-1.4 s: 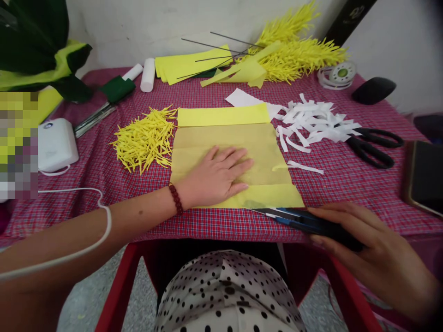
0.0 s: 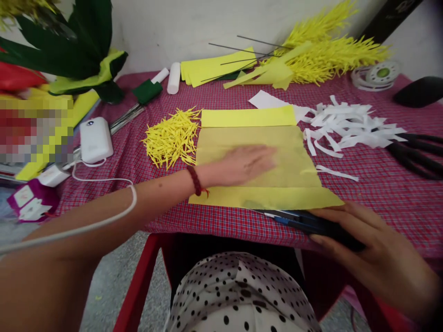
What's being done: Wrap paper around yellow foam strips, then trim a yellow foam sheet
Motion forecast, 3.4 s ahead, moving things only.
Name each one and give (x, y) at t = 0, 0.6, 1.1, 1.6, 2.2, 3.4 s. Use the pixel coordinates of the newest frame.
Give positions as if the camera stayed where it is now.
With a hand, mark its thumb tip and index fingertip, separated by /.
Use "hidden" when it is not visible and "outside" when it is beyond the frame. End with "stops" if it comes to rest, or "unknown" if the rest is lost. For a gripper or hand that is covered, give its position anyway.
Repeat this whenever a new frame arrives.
blue and black utility knife: (311, 222) (297, 218) (295, 220) (283, 223) (270, 219) (244, 217)
left hand: (274, 165)/(275, 152) (244, 187)/(252, 162) unknown
right hand: (314, 232)/(309, 214) (300, 224)/(295, 208) (296, 227)/(290, 210) (288, 231)/(282, 213) (273, 228)/(270, 209) (248, 227)/(243, 207)

